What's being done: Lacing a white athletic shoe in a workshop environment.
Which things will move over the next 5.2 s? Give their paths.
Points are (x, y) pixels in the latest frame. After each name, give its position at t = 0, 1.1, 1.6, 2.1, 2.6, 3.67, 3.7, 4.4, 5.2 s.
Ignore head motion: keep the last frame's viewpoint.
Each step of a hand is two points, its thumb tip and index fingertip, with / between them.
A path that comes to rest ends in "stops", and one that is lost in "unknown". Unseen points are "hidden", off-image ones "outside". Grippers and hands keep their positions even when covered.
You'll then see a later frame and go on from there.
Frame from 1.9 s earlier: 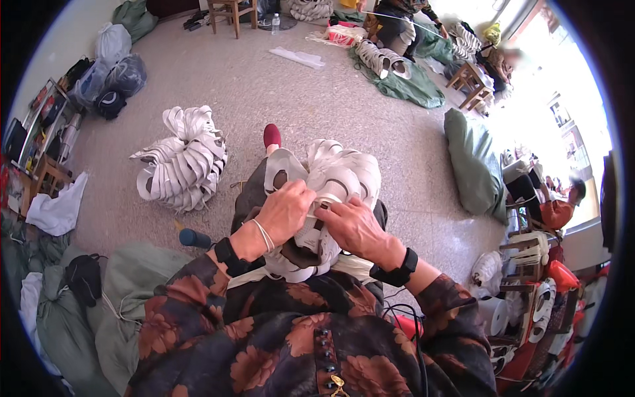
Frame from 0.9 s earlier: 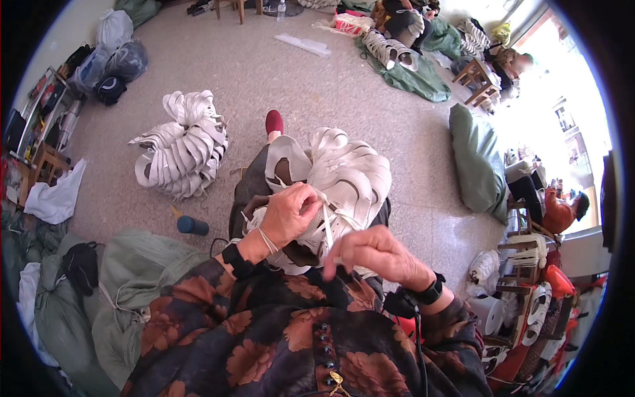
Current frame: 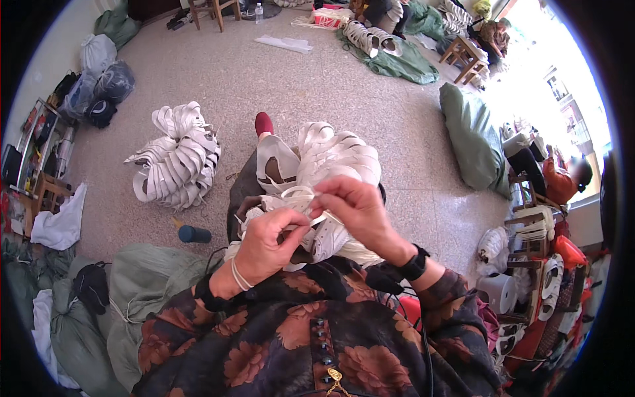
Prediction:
white athletic shoe upper: (327, 230) (327, 230) (332, 229) (329, 217) (319, 212) (319, 212) (319, 212) (323, 220) (323, 223)
flat white shoelace: (310, 216) (285, 225) (329, 204) (366, 211) (378, 219) (311, 200) (319, 200) (322, 273) (356, 272)
left hand: (306, 229)/(304, 224) (278, 226)/(275, 219) (323, 245)/(331, 226) (321, 244)/(330, 224) (347, 247)/(345, 244) (339, 250)/(342, 244) (341, 249)/(343, 243) (310, 348)/(297, 360) (342, 291)/(331, 286)
right hand: (322, 197)/(315, 190) (297, 232)/(292, 221) (345, 200)/(339, 199) (454, 189)/(443, 181) (438, 161)/(425, 161) (314, 172)/(310, 164) (325, 169)/(320, 160) (346, 191)/(358, 163) (368, 243)/(366, 233)

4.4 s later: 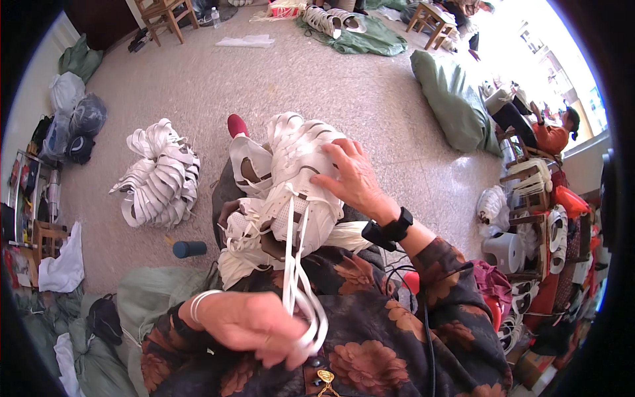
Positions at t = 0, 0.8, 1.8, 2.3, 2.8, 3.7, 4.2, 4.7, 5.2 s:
flat white shoelace: (295, 270) (341, 261) (325, 215) (306, 222) (319, 230) (317, 228) (290, 235) (285, 275) (278, 277)
left hand: (293, 349)/(286, 361) (328, 283)/(317, 279) (328, 270)/(315, 267) (326, 256)/(319, 259) (319, 244)/(313, 252) (316, 239)/(310, 251) (281, 254)/(293, 278) (262, 325)/(268, 347) (250, 332)/(244, 351)
right hand: (318, 178)/(326, 147) (350, 228)/(346, 218) (359, 214)/(359, 208) (305, 195)/(303, 190) (300, 195)/(303, 190) (288, 190)/(292, 181) (297, 171)/(306, 163) (296, 169)/(304, 163) (286, 165)/(295, 162)

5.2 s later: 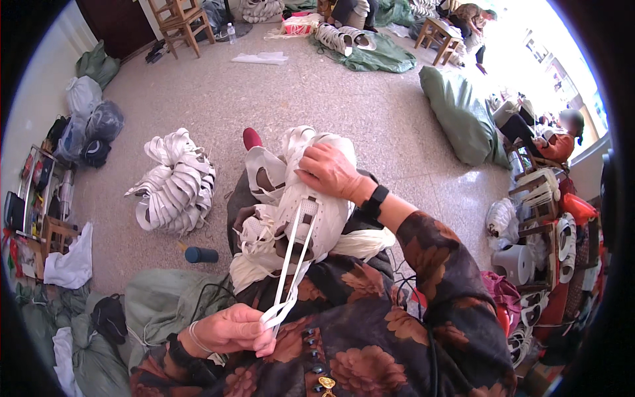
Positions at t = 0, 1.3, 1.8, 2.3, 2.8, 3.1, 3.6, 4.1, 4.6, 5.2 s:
flat white shoelace: (290, 273) (304, 248) (316, 237) (314, 221) (312, 217) (310, 218) (292, 222) (285, 210) (322, 200) (288, 216)
left hand: (258, 324)/(251, 345) (308, 316)/(322, 294) (308, 253)/(307, 264) (305, 227)/(302, 230) (300, 226)/(303, 226) (296, 223)/(298, 225) (282, 257)/(302, 275) (213, 186)/(245, 219) (292, 214)/(314, 240) (269, 196)/(266, 183)
right hand: (300, 173)/(309, 171) (328, 217)/(320, 196) (318, 197)/(323, 195) (327, 204)/(330, 199) (333, 207)/(338, 202) (338, 209)/(342, 204) (332, 214)/(304, 192) (329, 223)/(318, 194) (333, 242)/(325, 230) (325, 256)/(322, 246)

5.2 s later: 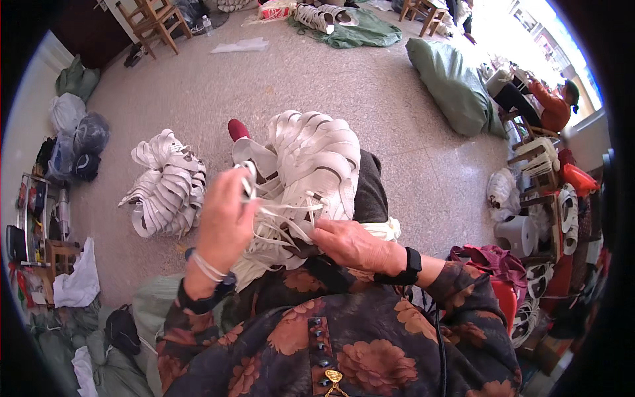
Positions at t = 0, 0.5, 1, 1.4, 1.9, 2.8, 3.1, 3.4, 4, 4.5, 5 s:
white athletic shoe upper: (314, 216) (318, 216) (310, 215) (310, 215) (310, 215) (310, 215) (310, 215) (310, 215) (314, 198) (314, 168) (309, 169)
flat white shoelace: (278, 213) (313, 218) (299, 219) (257, 252) (280, 206) (269, 203) (275, 214) (304, 243) (314, 188) (314, 164) (303, 171)
left hand: (256, 195)/(251, 181) (308, 211)/(305, 203) (284, 236)/(291, 231) (243, 274)/(245, 281) (235, 258)/(236, 273) (219, 264)/(228, 270) (215, 264)/(220, 272) (288, 235)/(291, 229) (319, 199)/(318, 202) (320, 174)/(319, 178) (308, 185)/(308, 199)
right hand: (322, 248)/(319, 238) (326, 254)/(324, 244) (333, 227)/(323, 212) (281, 225)/(262, 210) (346, 135)/(338, 140) (342, 130)/(333, 136) (333, 167)/(322, 163) (293, 296)/(283, 291) (327, 217)/(333, 180) (328, 173)/(331, 145) (335, 164)/(330, 145)

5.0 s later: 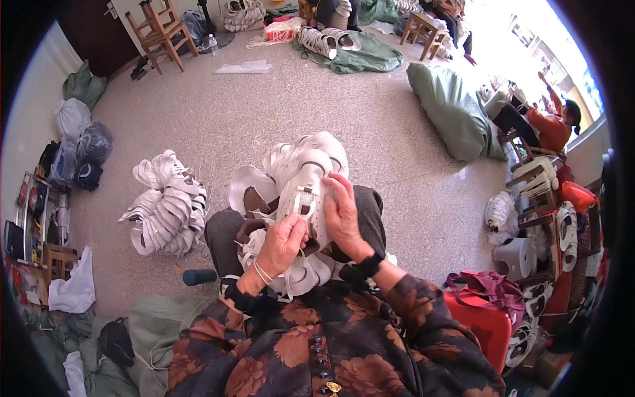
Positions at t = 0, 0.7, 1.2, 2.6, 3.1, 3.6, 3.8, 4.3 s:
white athletic shoe upper: (306, 206) (302, 219) (302, 219) (316, 209) (321, 212) (318, 215) stops
flat white shoelace: (301, 206) (290, 223) (311, 242) (380, 212) (332, 217) stops
left hand: (304, 221)/(305, 234) (284, 234)/(286, 245) (304, 262)/(305, 282) (331, 220)/(325, 211) (331, 232)/(326, 216) (336, 234)/(334, 219) (327, 226)/(333, 216) (328, 218)/(331, 215)
right hand: (332, 199)/(328, 180) (350, 235)/(345, 225) (312, 219)/(298, 222) (489, 221)/(486, 217) (342, 224)/(340, 226) (340, 221)/(342, 220) (346, 219)/(349, 219) (335, 231)/(341, 224)

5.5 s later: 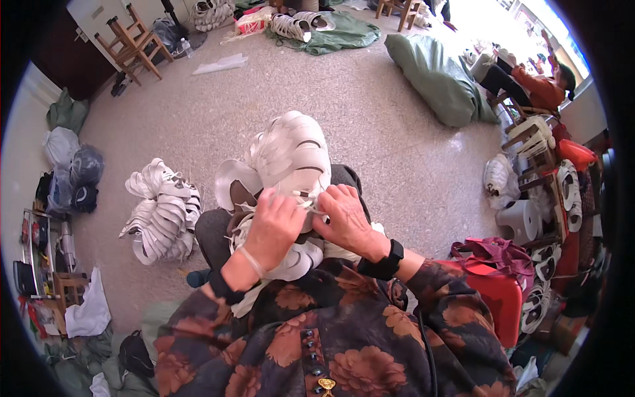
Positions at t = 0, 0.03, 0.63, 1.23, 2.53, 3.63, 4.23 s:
white athletic shoe upper: (306, 206) (306, 206) (296, 208) (294, 204) (302, 207) (301, 205) (292, 204)
flat white shoelace: (308, 204) (307, 206) (279, 231) (294, 206) (329, 195) (319, 188) (293, 217)
left hand: (295, 222)/(297, 216) (292, 226)/(294, 221) (226, 310)/(228, 304) (285, 215)/(291, 200) (281, 193)/(284, 193) (292, 204)/(293, 190) (281, 195)/(279, 183)
right hand: (319, 216)/(325, 209) (321, 216)/(327, 209) (320, 214)/(322, 199) (306, 209)/(301, 197) (392, 173)/(391, 166) (310, 201)/(302, 191) (297, 201)/(299, 191)

